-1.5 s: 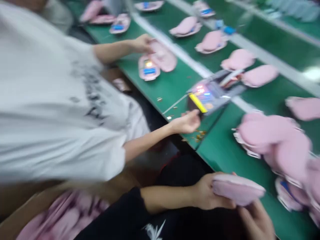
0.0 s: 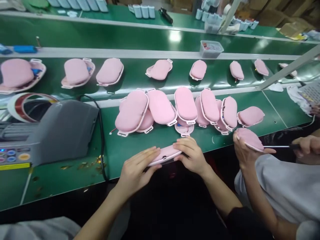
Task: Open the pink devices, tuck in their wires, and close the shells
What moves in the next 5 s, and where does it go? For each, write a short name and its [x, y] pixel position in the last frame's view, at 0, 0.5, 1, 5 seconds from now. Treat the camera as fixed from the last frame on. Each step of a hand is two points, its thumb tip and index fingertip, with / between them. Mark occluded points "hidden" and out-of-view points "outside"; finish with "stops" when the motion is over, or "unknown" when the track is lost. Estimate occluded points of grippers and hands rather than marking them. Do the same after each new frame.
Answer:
pink oval device with white rim: [164, 155] [162, 157] [194, 63] hidden
left hand: [158, 165]/[159, 155] [158, 163]/[161, 155] [139, 110]/[132, 95] unknown
right hand: [172, 159]/[173, 149] [166, 161]/[166, 154] [195, 76]/[201, 74] unknown

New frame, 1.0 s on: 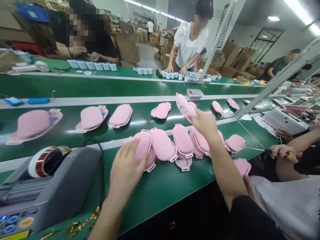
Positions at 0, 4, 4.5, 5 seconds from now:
pink oval device with white rim: [162, 111] hidden hidden [175, 189]

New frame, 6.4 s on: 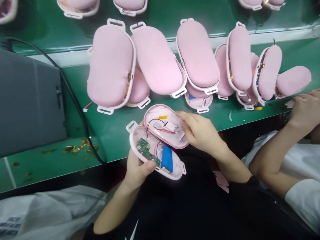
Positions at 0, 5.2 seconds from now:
pink oval device with white rim: [160, 142] [162, 159]
right hand: [183, 123]/[175, 114] [158, 139]/[155, 142]

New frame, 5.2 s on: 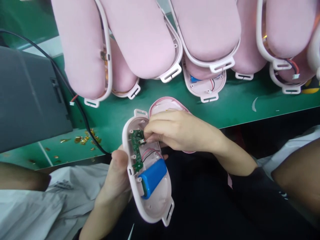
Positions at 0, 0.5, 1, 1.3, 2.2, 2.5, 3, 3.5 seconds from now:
pink oval device with white rim: [151, 160] [153, 151] [156, 161] [152, 156] [156, 163] [147, 157] [148, 156] [160, 177]
right hand: [146, 137]/[146, 138] [149, 137]/[153, 126] [184, 139]/[199, 112] [176, 149]/[166, 144] [158, 142]/[141, 127] [162, 158]/[143, 142] [156, 183]/[141, 145] [196, 175]/[189, 148]

